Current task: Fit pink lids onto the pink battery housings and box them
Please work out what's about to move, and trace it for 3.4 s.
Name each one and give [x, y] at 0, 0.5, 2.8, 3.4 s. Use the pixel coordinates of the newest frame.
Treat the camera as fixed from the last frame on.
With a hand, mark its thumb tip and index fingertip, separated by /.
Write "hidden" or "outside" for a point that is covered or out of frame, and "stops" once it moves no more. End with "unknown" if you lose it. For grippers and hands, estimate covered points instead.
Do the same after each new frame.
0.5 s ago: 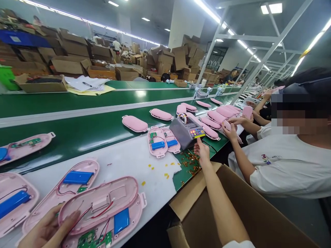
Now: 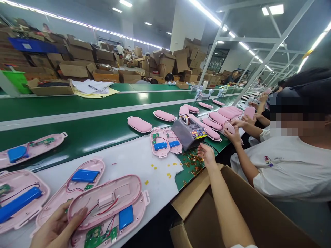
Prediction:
right hand: [203, 144]/[200, 146] [207, 137]/[206, 136] [166, 168]/[164, 168] [90, 240]/[94, 242]

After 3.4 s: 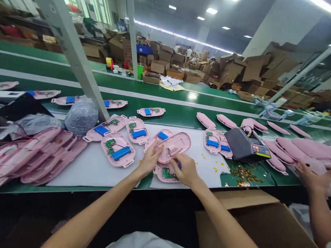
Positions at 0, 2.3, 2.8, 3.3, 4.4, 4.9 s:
pink lid with wires: [174, 147] [201, 114] stops
pink lid with wires: hidden hidden hidden outside [179, 144] [175, 147]
pink battery housing: [151, 111] hidden [180, 165] [182, 165] [178, 167] [178, 167]
right hand: [173, 161]/[172, 163] [287, 201]/[283, 202] unknown

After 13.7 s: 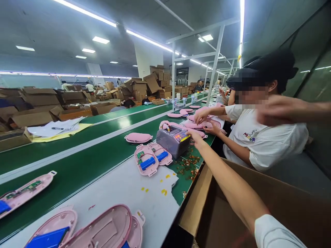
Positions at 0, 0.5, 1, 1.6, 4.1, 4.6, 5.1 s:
right hand: [186, 131]/[186, 134] [186, 143]/[185, 149] [178, 160]/[181, 163] outside [187, 138]/[185, 147] [188, 147]/[188, 148] outside

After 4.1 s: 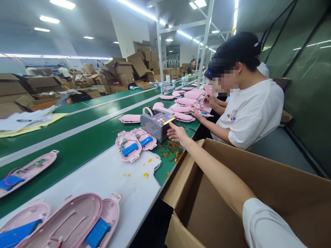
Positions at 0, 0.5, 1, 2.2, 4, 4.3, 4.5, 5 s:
pink lid with wires: hidden hidden outside outside [88, 154] [88, 154] [88, 154] hidden
pink battery housing: [101, 226] [101, 226] [101, 226] outside [88, 161] [88, 161] [88, 161] hidden
pink lid with wires: hidden hidden hidden hidden hidden [212, 211] [126, 224] outside
pink battery housing: [25, 172] [25, 172] [25, 172] [25, 172] outside outside outside outside
right hand: [169, 123]/[167, 132] [170, 132]/[170, 133] outside outside unknown

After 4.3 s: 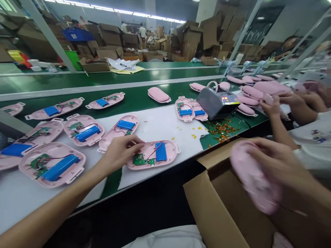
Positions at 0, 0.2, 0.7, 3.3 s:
pink lid with wires: [255, 176] [184, 144] [139, 132] hidden
left hand: [146, 146]/[144, 148] [131, 148]/[133, 148] [120, 153]/[125, 151] unknown
right hand: [229, 140]/[224, 139] [174, 128]/[170, 128] [148, 117]/[157, 114] [225, 108]/[222, 109]

